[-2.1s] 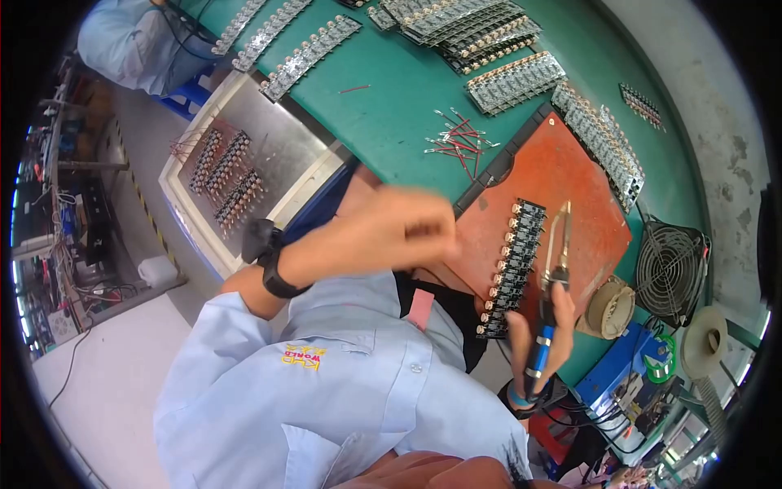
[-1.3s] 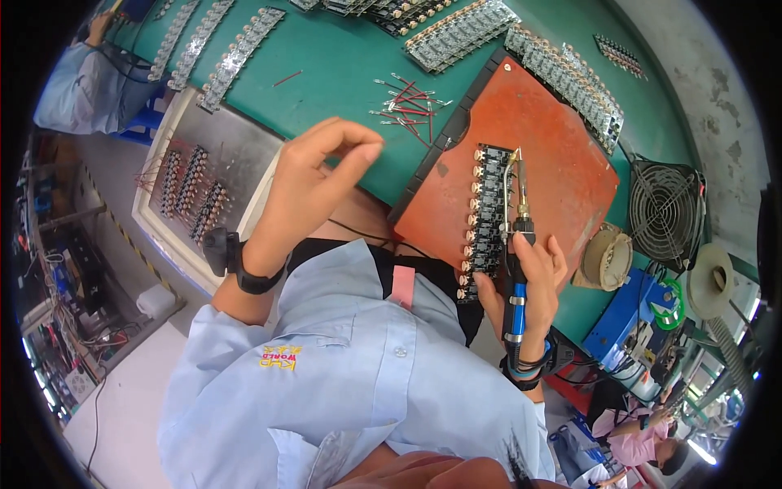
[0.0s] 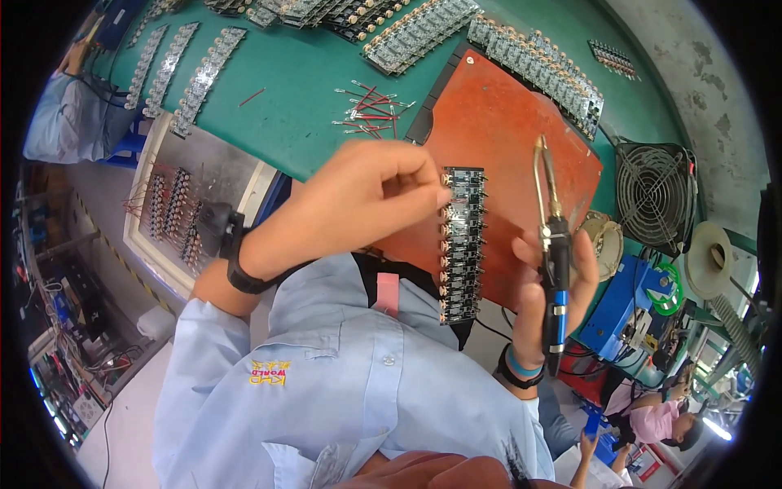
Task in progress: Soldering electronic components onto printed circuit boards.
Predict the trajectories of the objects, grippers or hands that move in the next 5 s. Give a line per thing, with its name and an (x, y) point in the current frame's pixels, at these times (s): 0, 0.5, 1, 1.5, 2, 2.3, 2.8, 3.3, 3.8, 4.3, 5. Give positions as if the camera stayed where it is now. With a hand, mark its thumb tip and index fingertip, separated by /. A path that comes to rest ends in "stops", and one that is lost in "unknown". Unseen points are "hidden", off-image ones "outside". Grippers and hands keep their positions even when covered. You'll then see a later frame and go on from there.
blue and black soldering iron: (556, 254) (542, 281) (521, 268) (517, 271) (536, 271) (538, 267) (547, 268) (546, 267) (539, 251) (537, 250) (560, 255)
red-sleeved LED lead: (455, 196) (459, 175) (459, 177) (459, 180) (460, 178) (459, 178) (432, 174) stops
red-sleeved LED lead: hidden hidden hidden hidden hidden hidden hidden (371, 134) (476, 255) (477, 253) (458, 191)
left hand: (439, 196)/(417, 205) (450, 173)/(423, 178) (450, 175)/(424, 179) (449, 176)/(425, 178) (447, 174)/(422, 177) (447, 177)/(426, 178) (340, 133)/(335, 125) (356, 139)/(353, 132) (446, 254)/(448, 245) (454, 250)/(444, 251) (437, 193)/(426, 189)
right hand: (534, 289)/(573, 234) (529, 328)/(566, 284) (504, 311)/(539, 269) (499, 310)/(539, 269) (504, 319)/(551, 274) (508, 317)/(554, 272) (532, 300)/(566, 270) (529, 298)/(563, 266) (521, 292)/(545, 239) (504, 290)/(540, 244) (549, 303)/(572, 248)

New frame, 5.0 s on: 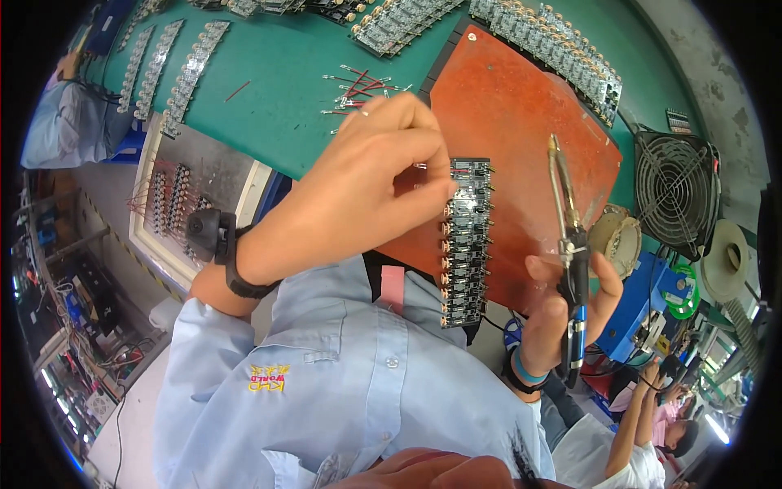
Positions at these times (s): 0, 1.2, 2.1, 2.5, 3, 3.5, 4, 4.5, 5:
blue and black soldering iron: (574, 259) (525, 286) (559, 285) (567, 270) (565, 276) (530, 258) (545, 257) (511, 330) (504, 328)
red-sleeved LED lead: (459, 187) (459, 186) (440, 185) (431, 185) stops
red-sleeved LED lead: hidden hidden hidden (355, 127) (419, 198) (480, 273) (478, 271) (434, 225) (431, 227)
left hand: (437, 187)/(425, 184) (430, 190)/(421, 186) (425, 181)/(409, 170) (316, 119)/(306, 112) (391, 214)/(400, 195) (457, 276)/(454, 268) (454, 271)/(442, 269) (413, 221)/(388, 228) (411, 224)/(385, 228)
right hand: (559, 314)/(587, 250) (505, 327)/(544, 292) (542, 334)/(578, 289) (562, 310)/(584, 271) (548, 318)/(572, 266) (490, 279)/(530, 238) (512, 272)/(555, 237) (493, 374)/(535, 333) (484, 372)/(521, 327)

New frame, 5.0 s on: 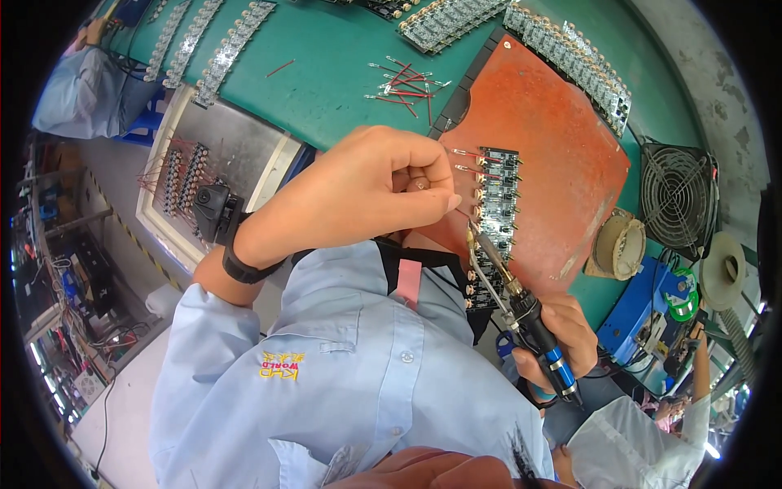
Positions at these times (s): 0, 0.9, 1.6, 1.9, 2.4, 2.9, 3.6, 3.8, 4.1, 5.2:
blue and black soldering iron: (525, 311) (565, 257) (567, 247) (570, 248) (592, 284) (548, 290) (548, 285) (568, 283) (567, 285) (545, 290)
red-sleeved LED lead: (462, 211) (501, 261) (502, 265) (502, 261) (472, 191) (473, 194) (474, 193) (475, 193) (474, 192) (487, 193)
left hand: (451, 202)/(425, 205) (486, 251)/(472, 248) (485, 260)/(477, 254) (481, 251)/(471, 244) (468, 193)/(457, 186) (468, 193)/(457, 186) unknown
right hand: (505, 355)/(542, 309) (551, 310)/(574, 245) (536, 279)/(574, 228) (533, 275)/(569, 223) (576, 346)/(609, 297) (530, 337)/(570, 297) (529, 329)/(568, 288) (545, 336)/(587, 292) (550, 336)/(589, 294) (529, 337)/(568, 298)

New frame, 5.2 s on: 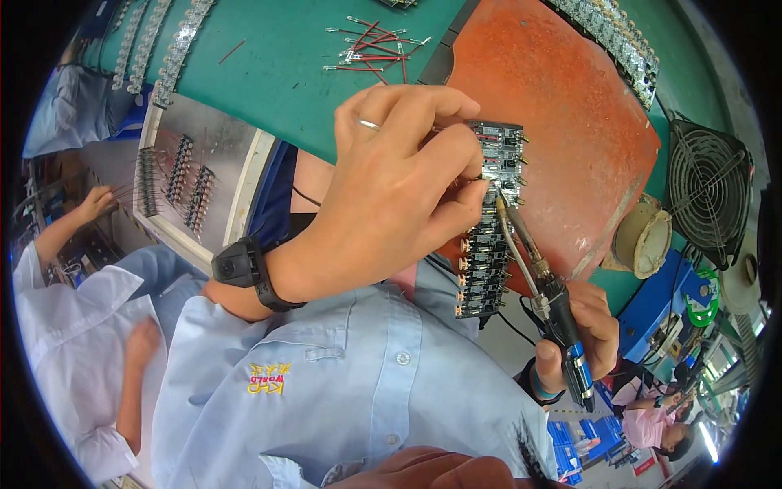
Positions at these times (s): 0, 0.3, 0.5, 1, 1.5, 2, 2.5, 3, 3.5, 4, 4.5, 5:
blue and black soldering iron: (552, 297) (560, 296) (556, 295) (555, 293) (608, 289) (533, 304) (559, 298) (592, 292) (597, 275) (623, 277) (588, 269) (579, 264)
black circuit board strip: (490, 220) (490, 220) (490, 220) (490, 220) (490, 220) (489, 220) (492, 197) stops
red-sleeved LED lead: (481, 180) hidden hidden hidden hidden (450, 150) stops
red-sleeved LED lead: hidden hidden hidden hidden hidden hidden (375, 71) (385, 92) (481, 257) (419, 188) (493, 265) (494, 268)
left hand: (462, 183)/(457, 176) (467, 182)/(471, 175) (466, 181)/(471, 176) (468, 182)/(470, 177) (470, 181)/(471, 176) (324, 99)/(320, 84) (353, 73)/(350, 63) (363, 100)/(361, 87) (416, 233)/(430, 207) (405, 186)/(420, 163) (464, 251)/(475, 236) (469, 269)/(462, 263)
right hand: (527, 352)/(578, 308) (537, 353)/(588, 308) (532, 348)/(580, 305) (530, 341)/(578, 299) (585, 362)/(628, 303) (508, 355)/(554, 294) (534, 346)/(577, 283) (571, 359)/(612, 269) (569, 306)/(619, 251) (596, 273)/(626, 253) (545, 276)/(594, 246) (531, 278)/(577, 248)

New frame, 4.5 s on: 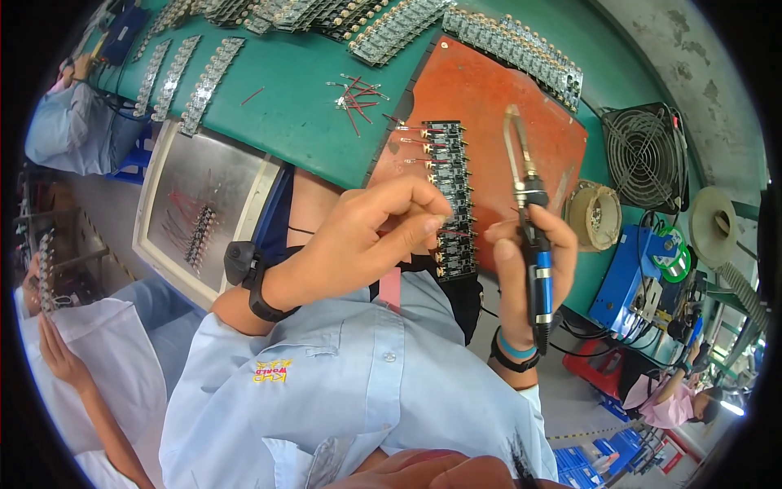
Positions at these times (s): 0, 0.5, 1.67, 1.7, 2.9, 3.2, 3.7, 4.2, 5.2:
blue and black soldering iron: (534, 226) (524, 221) (544, 214) (551, 217) (544, 220) (512, 210) (518, 211) (547, 220) (512, 258)
red-sleeved LED lead: (457, 232) (459, 239) (436, 214) (434, 206) (464, 207) (469, 230) (453, 220) (417, 178) (443, 173)
left hand: (433, 223)/(440, 214) (440, 242)/(435, 241) (422, 218)/(417, 219) (418, 208)/(413, 210) (442, 218)/(442, 204) (451, 236)/(443, 234) (438, 225)/(422, 232) (428, 178)/(409, 188) (432, 179)/(414, 179)
right hand: (502, 240)/(533, 208) (490, 242)/(518, 208) (503, 234)/(540, 199) (510, 234)/(548, 199) (533, 267)/(548, 225) (474, 236)/(512, 198) (489, 242)/(526, 206) (533, 262)/(561, 217) (497, 299)/(535, 262)

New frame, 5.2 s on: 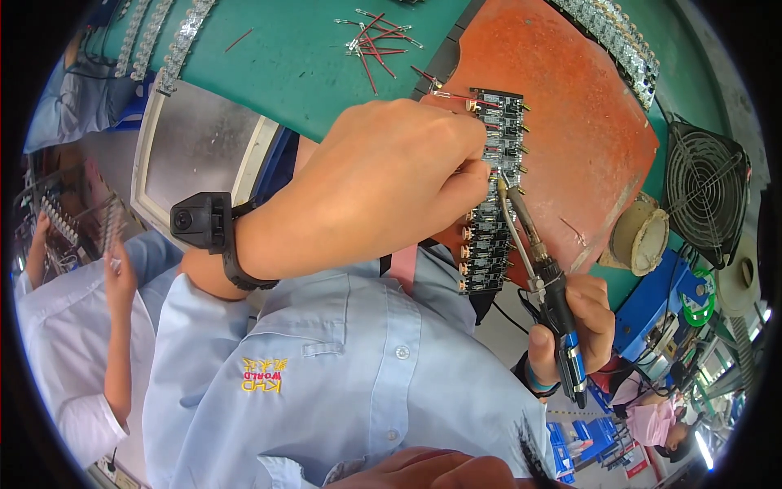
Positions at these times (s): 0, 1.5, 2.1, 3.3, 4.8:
blue and black soldering iron: (550, 284) (613, 290) (598, 255) (575, 266) (569, 299)
red-sleeved LED lead: (491, 170) (458, 169) (458, 169) (458, 169) hidden
red-sleeved LED lead: (572, 230) (572, 230) (572, 230) (496, 259) (467, 189)
left hand: (472, 167)/(448, 163) (473, 169)/(454, 163) (448, 243)/(440, 238) (480, 260)/(472, 255) (462, 188)/(446, 187)
right hand: (521, 327)/(574, 295) (601, 344)/(641, 285) (579, 241)/(605, 229) (516, 291)/(570, 277) (543, 356)/(594, 309)

